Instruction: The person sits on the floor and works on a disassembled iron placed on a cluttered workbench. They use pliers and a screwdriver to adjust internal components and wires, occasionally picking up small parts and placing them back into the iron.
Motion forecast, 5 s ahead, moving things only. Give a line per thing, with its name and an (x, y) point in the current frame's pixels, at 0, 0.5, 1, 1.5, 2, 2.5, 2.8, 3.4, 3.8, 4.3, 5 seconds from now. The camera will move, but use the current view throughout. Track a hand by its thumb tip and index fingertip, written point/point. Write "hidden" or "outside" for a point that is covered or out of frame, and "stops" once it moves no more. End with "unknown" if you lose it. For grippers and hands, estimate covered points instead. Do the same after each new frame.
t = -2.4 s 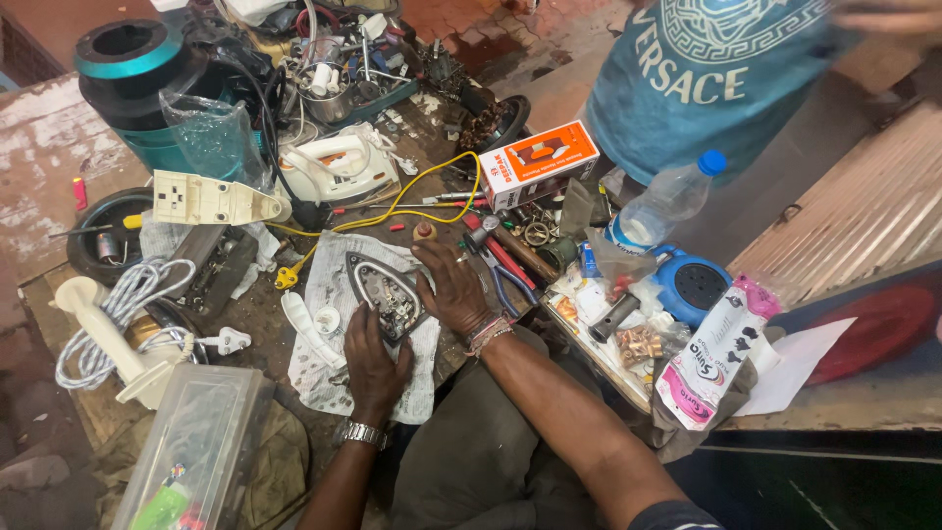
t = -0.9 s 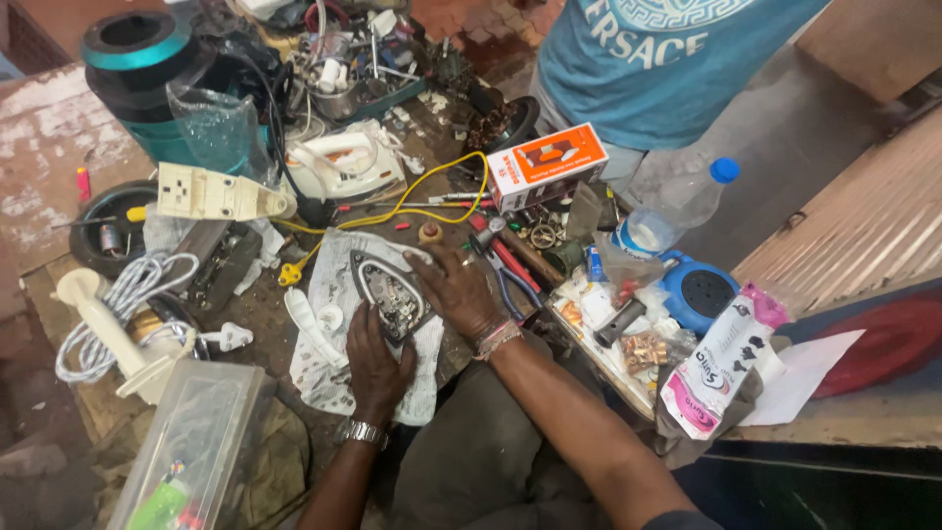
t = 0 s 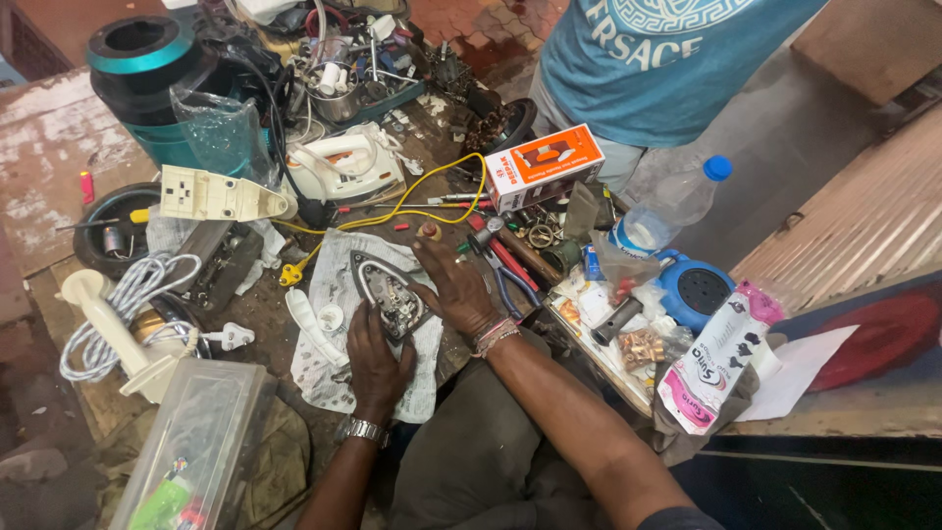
right hand: (411, 290)/(418, 242) (416, 283)/(407, 261) (408, 295)/(413, 243) (424, 288)/(419, 276) (425, 287)/(418, 274) (424, 286)/(419, 274) (426, 285)/(419, 275) (425, 285)/(419, 275) (424, 284)/(417, 274) (423, 285)/(417, 275) (415, 285)/(411, 268)

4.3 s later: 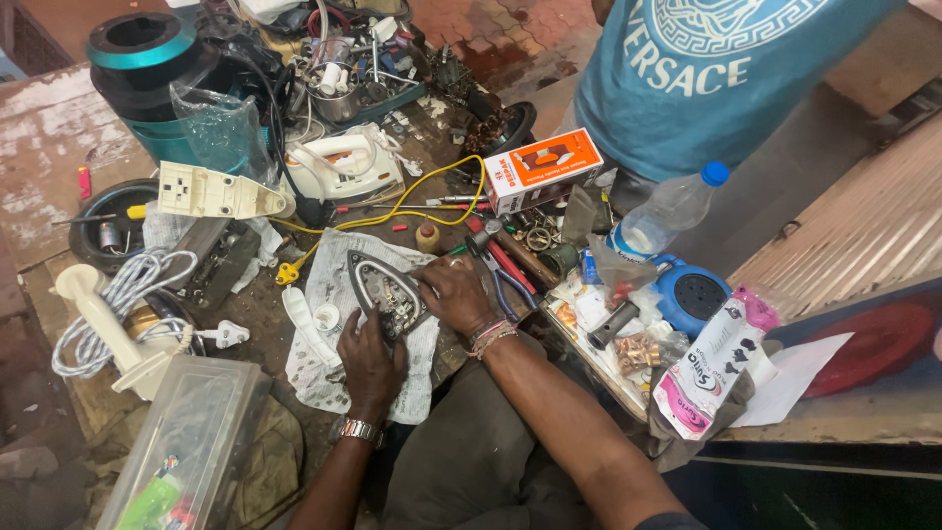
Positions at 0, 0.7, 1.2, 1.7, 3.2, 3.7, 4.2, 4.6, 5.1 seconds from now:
left hand: (401, 340)/(374, 306) (392, 339)/(366, 304) (392, 333)/(379, 319) (390, 337)/(379, 322) (391, 339)/(379, 322) (390, 338)/(378, 325) (390, 341)/(377, 325) (400, 338)/(358, 307) (404, 340)/(351, 302)
right hand: (421, 286)/(415, 276) (413, 286)/(409, 269) (409, 296)/(403, 284) (390, 302)/(388, 290) (402, 310)/(383, 300) (403, 306)/(387, 298) (405, 307)/(386, 297) (415, 287)/(390, 255) (413, 294)/(383, 263)

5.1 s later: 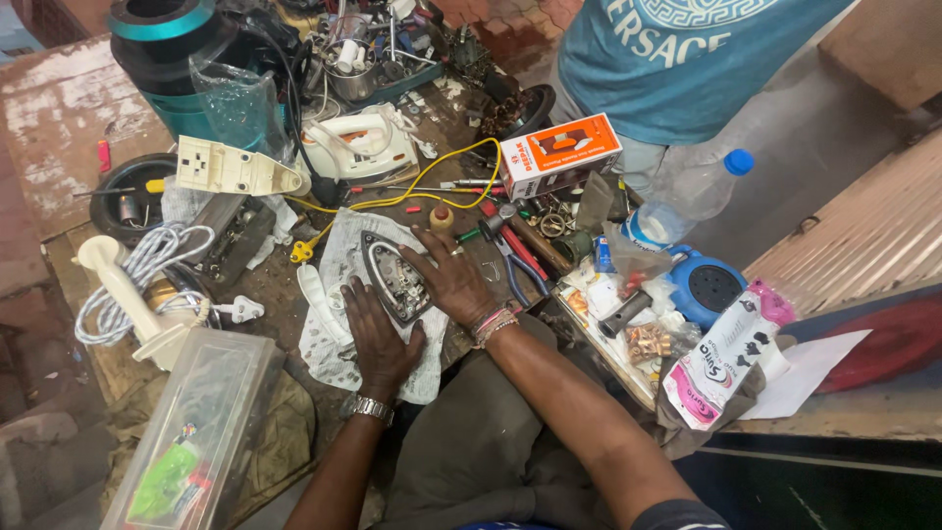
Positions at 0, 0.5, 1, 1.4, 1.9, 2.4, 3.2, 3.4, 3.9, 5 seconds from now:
left hand: (418, 324)/(367, 284) (415, 321)/(379, 282) (405, 314)/(385, 297) (403, 315)/(386, 303) stops
right hand: (428, 278)/(400, 246) (426, 272)/(415, 243) (427, 292)/(418, 283) (438, 304)/(418, 292) (423, 287)/(415, 280) (419, 316)/(412, 304) (407, 313)/(399, 303) (405, 311)/(398, 302) (410, 310)/(404, 294) (417, 293)/(413, 291)

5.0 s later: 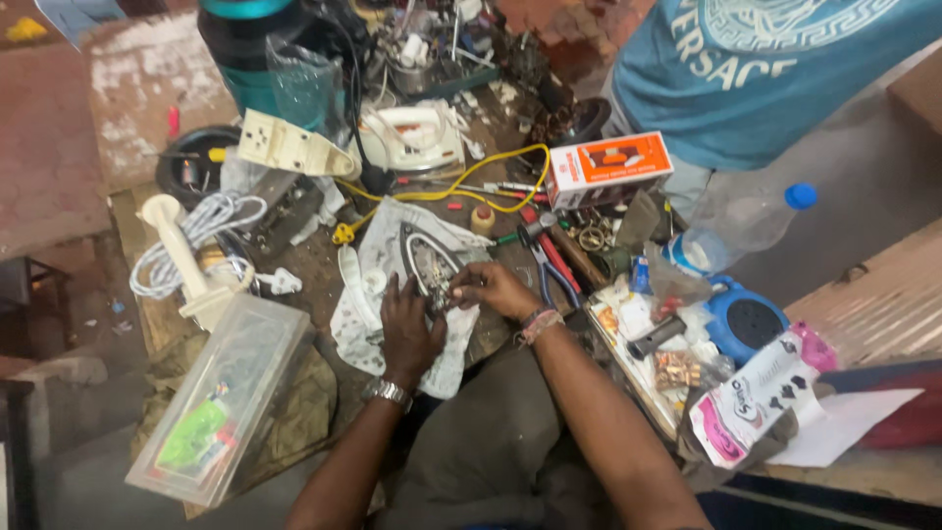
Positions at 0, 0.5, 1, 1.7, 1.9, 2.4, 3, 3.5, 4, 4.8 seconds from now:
left hand: (439, 313)/(426, 298) (442, 313)/(430, 299) (444, 314)/(430, 301) (443, 314)/(429, 302) (443, 312)/(430, 296) (443, 313)/(430, 298) (441, 313)/(427, 294) (440, 309)/(426, 287) (442, 310)/(414, 269) (439, 309)/(418, 268)
right hand: (456, 288)/(452, 286) (459, 289)/(456, 286) (459, 292)/(456, 290) (459, 295)/(452, 290) (460, 295)/(456, 289) (459, 291)/(452, 285) (460, 284)/(456, 280) (480, 249)/(480, 241) (485, 244)/(495, 222) (501, 233)/(508, 220)

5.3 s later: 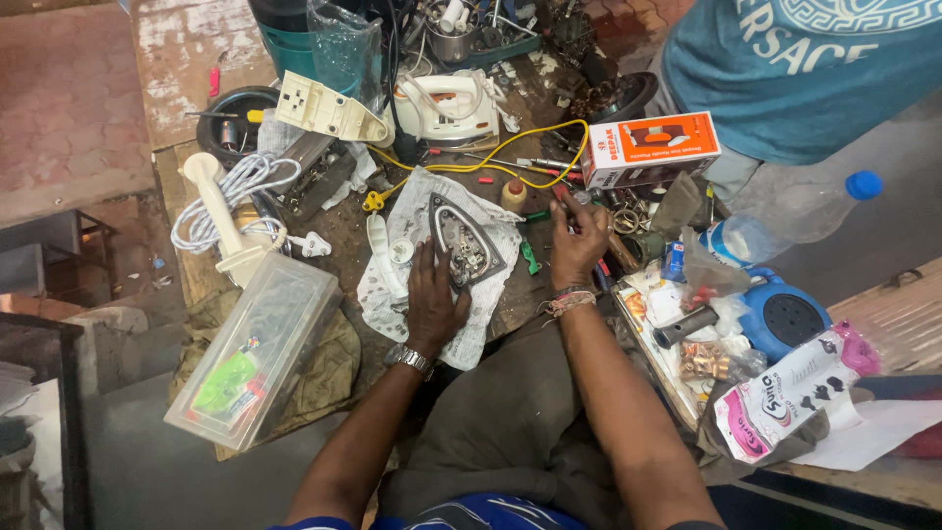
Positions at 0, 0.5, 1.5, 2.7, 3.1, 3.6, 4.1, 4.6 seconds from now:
right hand: (553, 205)/(565, 193) (536, 212)/(546, 201) (532, 214)/(544, 200) (492, 246)/(488, 218) (496, 247)/(491, 215) (487, 251)/(492, 215) (484, 258)/(480, 220) (500, 240)/(495, 200)

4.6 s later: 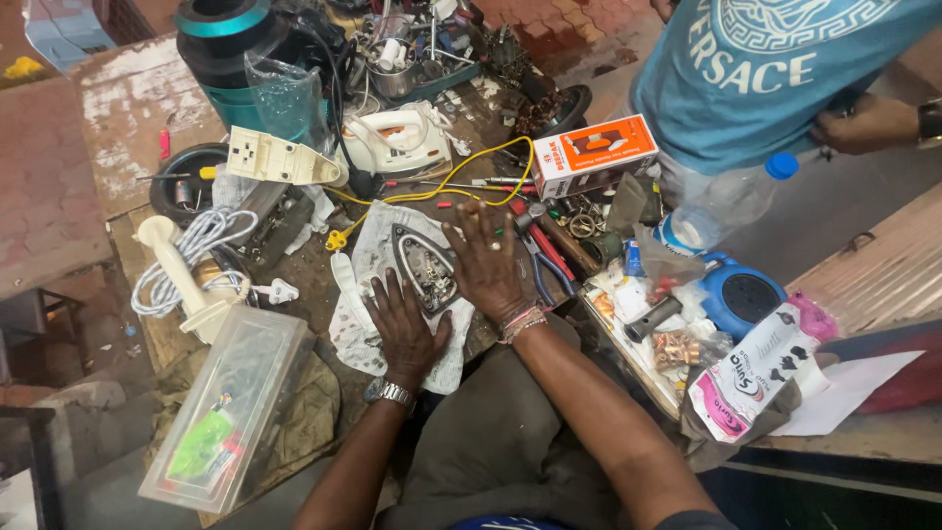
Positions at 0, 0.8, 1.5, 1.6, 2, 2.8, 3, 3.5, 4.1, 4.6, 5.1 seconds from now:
left hand: (447, 313)/(404, 279) (443, 312)/(400, 275) (438, 310)/(396, 272) (438, 310)/(398, 273) (437, 309)/(398, 274) (437, 310)/(402, 273) (436, 306)/(401, 271) (441, 318)/(405, 279) (434, 331)/(397, 296) (442, 341)/(407, 306) (440, 342)/(412, 306)
right hand: (461, 258)/(448, 221) (470, 264)/(447, 229) (468, 270)/(444, 260) (467, 269)/(444, 259) (479, 261)/(456, 234) (473, 301)/(463, 281) (479, 353)/(471, 330) (492, 429)/(482, 402) (449, 462)/(435, 422) (446, 460)/(440, 432) (440, 436)/(435, 424)

